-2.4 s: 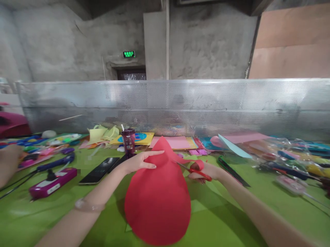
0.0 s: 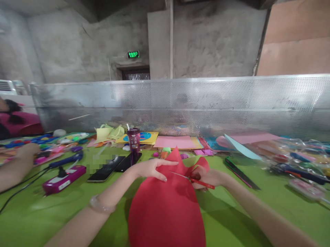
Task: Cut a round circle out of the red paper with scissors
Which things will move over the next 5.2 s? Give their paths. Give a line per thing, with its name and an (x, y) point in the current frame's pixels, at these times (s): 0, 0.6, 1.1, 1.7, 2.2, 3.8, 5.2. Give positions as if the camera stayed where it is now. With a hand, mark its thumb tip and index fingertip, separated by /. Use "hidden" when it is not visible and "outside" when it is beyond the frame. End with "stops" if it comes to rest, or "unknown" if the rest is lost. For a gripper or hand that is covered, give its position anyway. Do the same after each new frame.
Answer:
red paper circle: (167, 211) (168, 211) (170, 202) (168, 205) (165, 210) (169, 202) (170, 208)
red-handled scissors: (195, 181) (195, 182) (198, 176) (199, 176) (197, 179) (188, 186) (191, 183)
red paper offcut: (200, 165) (199, 166) (202, 165) (192, 163) (188, 160) (197, 166) (195, 162)
left hand: (167, 182)/(178, 162) (168, 184)/(180, 164) (163, 173)/(172, 151) (164, 176)/(174, 157) (165, 179)/(175, 161) (168, 189)/(179, 174) (171, 189)/(182, 169)
right hand: (196, 187)/(201, 189) (194, 190)/(200, 193) (194, 182)/(203, 185) (199, 183)/(203, 185) (197, 186)/(200, 188) (190, 194)/(195, 192) (195, 188)/(198, 188)

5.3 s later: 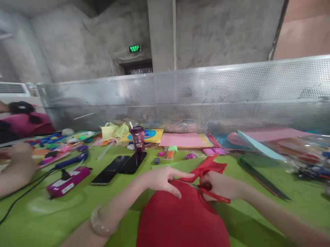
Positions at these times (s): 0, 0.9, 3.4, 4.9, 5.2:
red paper circle: (181, 220) (173, 218) (170, 190) (180, 153) (179, 152)
red-handled scissors: (204, 191) (217, 190) (213, 160) (210, 168) (210, 167)
red paper offcut: (209, 165) (180, 149) (235, 135) stops
left hand: (182, 200)/(192, 176) (167, 154)/(170, 142) (168, 170)/(170, 157) (164, 148)/(166, 145) (164, 147)/(166, 145)
right hand: (210, 197)/(213, 199) (220, 182)/(223, 186) (211, 163)/(209, 158) (200, 163)/(199, 164) (202, 164)/(201, 166)

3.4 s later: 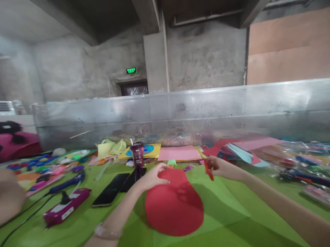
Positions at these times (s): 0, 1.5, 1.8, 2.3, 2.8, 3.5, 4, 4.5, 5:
red paper circle: (174, 202) (180, 165) stops
red-handled scissors: (208, 169) (207, 176) (207, 175) (206, 175) (206, 175) (206, 175) (208, 175) (207, 173) (206, 176)
left hand: (170, 183)/(171, 169) (165, 161)/(167, 159) stops
right hand: (207, 172)/(205, 168) (198, 173)/(197, 174) (199, 173)/(199, 175) (200, 174)/(201, 176) (198, 173)/(200, 176) (199, 174)/(201, 177) (202, 175)/(204, 178) stops

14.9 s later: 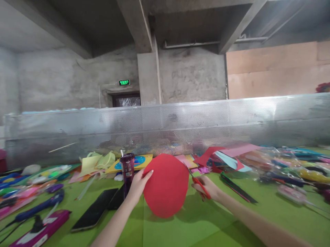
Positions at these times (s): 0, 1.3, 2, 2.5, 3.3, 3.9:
red paper circle: (166, 185) (163, 186) (166, 194) (164, 185) (165, 178) (166, 178)
right hand: (191, 184)/(197, 188) (193, 187)/(199, 190) (193, 186)/(198, 188) (192, 185)/(197, 187) (187, 186)/(189, 190) (187, 187)/(189, 191)

